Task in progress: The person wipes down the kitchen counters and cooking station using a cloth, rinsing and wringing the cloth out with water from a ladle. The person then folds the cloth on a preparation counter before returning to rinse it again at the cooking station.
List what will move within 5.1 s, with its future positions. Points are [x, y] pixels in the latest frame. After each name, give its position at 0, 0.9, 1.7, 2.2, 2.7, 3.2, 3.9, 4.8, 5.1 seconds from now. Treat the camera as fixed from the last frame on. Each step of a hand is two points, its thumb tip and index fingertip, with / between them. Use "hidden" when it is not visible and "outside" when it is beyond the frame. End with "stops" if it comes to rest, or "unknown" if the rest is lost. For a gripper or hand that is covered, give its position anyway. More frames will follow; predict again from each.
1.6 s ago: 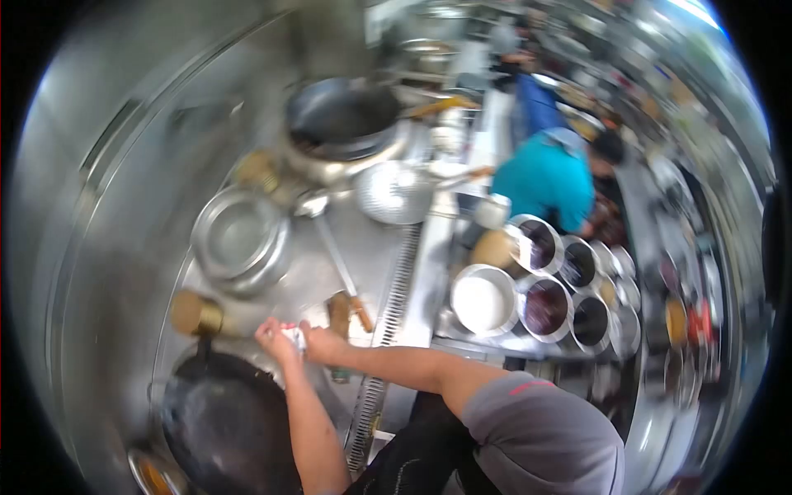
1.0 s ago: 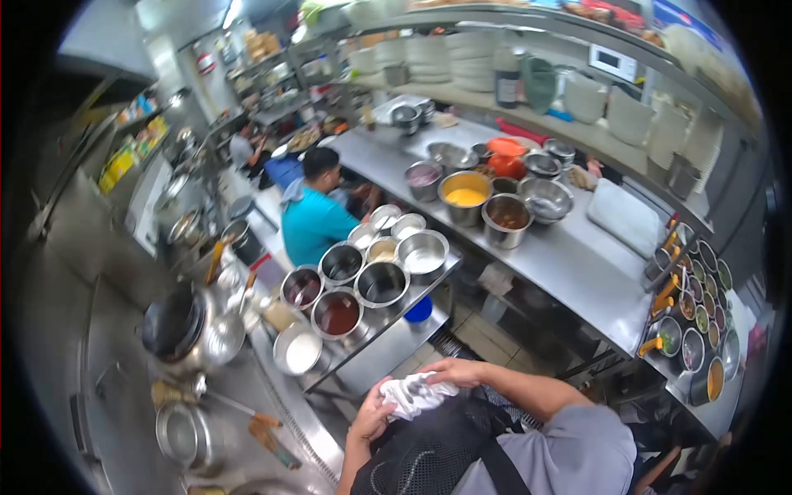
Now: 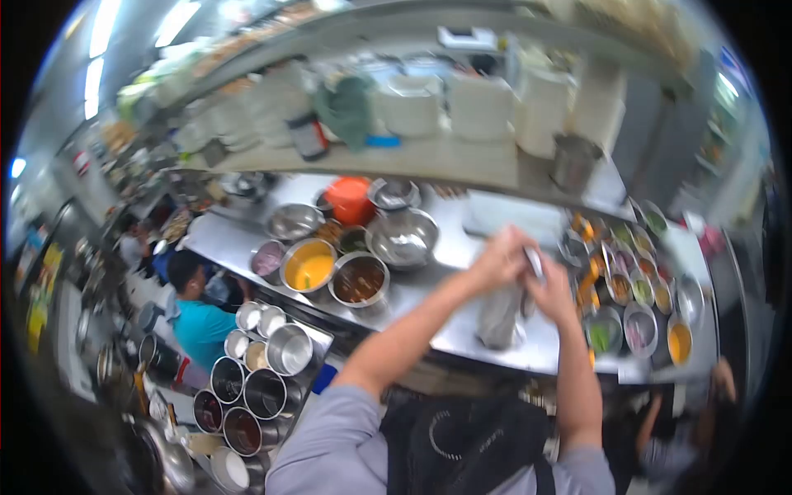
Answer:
white cloth with grey stripes: [505, 309] [479, 263] [513, 267] [475, 338] [476, 335] [478, 324] [482, 315] [503, 264] [503, 270]
left hand: [518, 260]/[531, 246] [418, 166]/[424, 154] [436, 238]/[440, 228] [412, 381]/[413, 379] [411, 373]/[412, 372] [416, 339]/[417, 337] [449, 270]/[448, 268] [438, 248]/[436, 241] [424, 250]/[424, 236]
right hand: [518, 278]/[527, 254] [579, 245]/[582, 233] [595, 291]/[594, 280] [501, 405]/[502, 401] [510, 390]/[507, 388] [519, 366]/[517, 365] [529, 291]/[532, 288] [572, 280]/[574, 272] [584, 285]/[586, 275]

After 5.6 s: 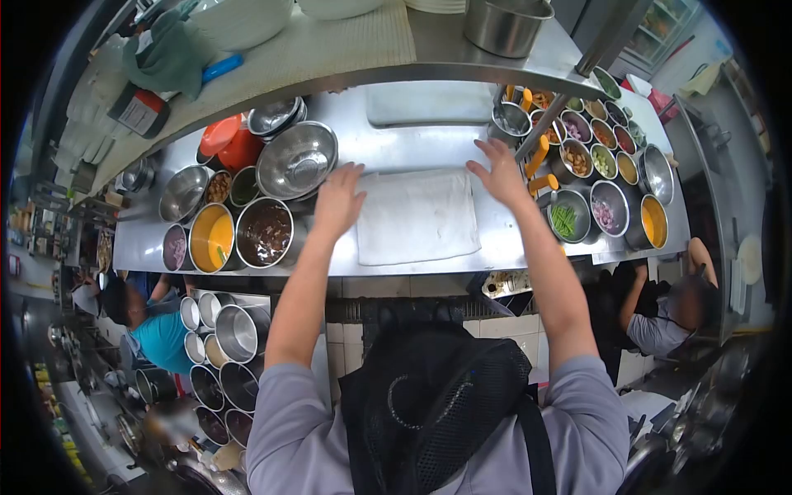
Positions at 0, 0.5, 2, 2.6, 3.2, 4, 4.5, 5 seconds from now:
white cloth with grey stripes: [417, 217] [414, 215] [397, 214] [394, 213] [386, 212] [402, 209] [411, 211] [410, 219]
left hand: [363, 193]/[361, 166] [391, 228]/[370, 202] [393, 174]/[400, 170] [387, 171]/[397, 171] [354, 248]/[344, 247] [420, 264]/[424, 254] [437, 264]/[438, 255] [449, 251]/[436, 222]
right hand: [473, 163]/[481, 141] [436, 218]/[455, 190] [412, 257]/[413, 248] [405, 259]/[406, 250] [400, 184]/[396, 172] [414, 170]/[406, 167] [430, 172]/[422, 173] [388, 194]/[376, 176]

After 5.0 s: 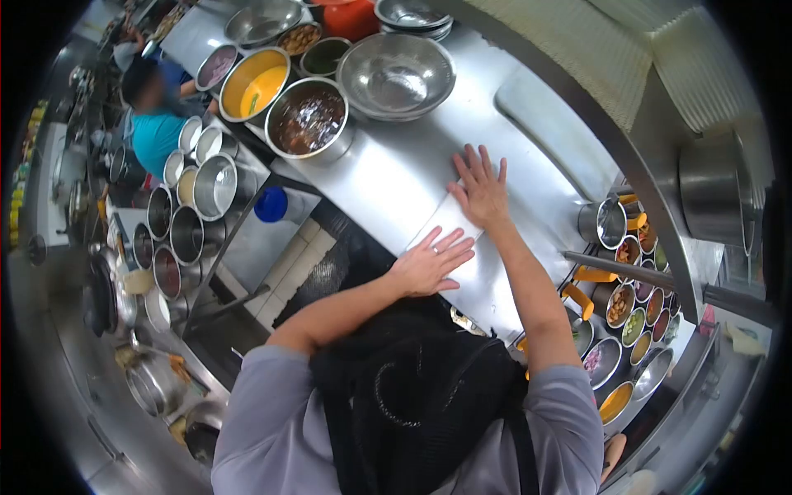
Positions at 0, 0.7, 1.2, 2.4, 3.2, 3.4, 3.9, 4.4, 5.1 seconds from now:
white cloth with grey stripes: [453, 229] [459, 219] [263, 313] [215, 383] [220, 382] [215, 382] stops
white cloth with red stripes: hidden [257, 434] [257, 434] [257, 434] [257, 434] [256, 434] [241, 428] [186, 422] [167, 398]
left hand: [458, 285]/[472, 249] [405, 257]/[401, 244] [242, 366]/[236, 360] [220, 403]/[216, 409] [218, 405]/[211, 414] [244, 444]/[246, 454] [230, 445]/[236, 444] [188, 451]/[186, 444] [168, 413]/[166, 416]
right hand: [454, 183]/[459, 157] [483, 196]/[474, 184] [250, 323]/[240, 315] [186, 376]/[184, 381] [202, 388]/[196, 387] [196, 392]/[189, 392] [221, 443]/[219, 434] [171, 430]/[171, 424] [140, 400]/[145, 402]

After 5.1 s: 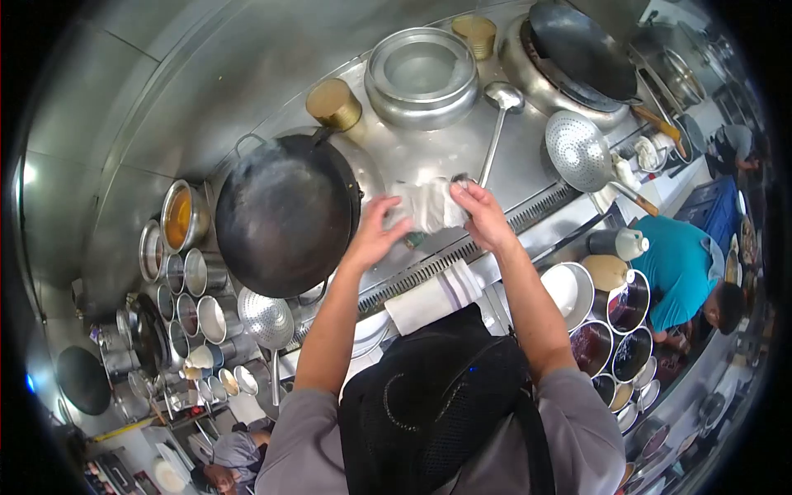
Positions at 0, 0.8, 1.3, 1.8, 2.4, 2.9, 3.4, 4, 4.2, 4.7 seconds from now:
white cloth with red stripes: [428, 207] [429, 160] [401, 129] [401, 141] [426, 161] [429, 175] [438, 180] [430, 180] [430, 182] [421, 175]
steel ladle with wooden handle: [494, 146] [494, 146] [506, 155] [464, 107] [471, 144] [496, 130] [493, 137] [480, 120] [479, 122] [462, 113]
left hand: [406, 223]/[396, 200] [406, 136]/[393, 133] [381, 96]/[384, 100] [383, 85]/[388, 86] [428, 118]/[422, 111] [407, 166]/[397, 160] [443, 153]/[440, 149] [429, 174]/[418, 167] [426, 176]/[415, 171] [408, 137]/[401, 133]
right hand: [456, 185]/[446, 188] [471, 120]/[472, 122] [501, 168]/[511, 160] [463, 115]/[466, 120] [480, 165]/[474, 168] [500, 153]/[504, 144] [501, 163]/[502, 151] [482, 134]/[485, 122] [481, 135]/[485, 126] [457, 108]/[459, 116]

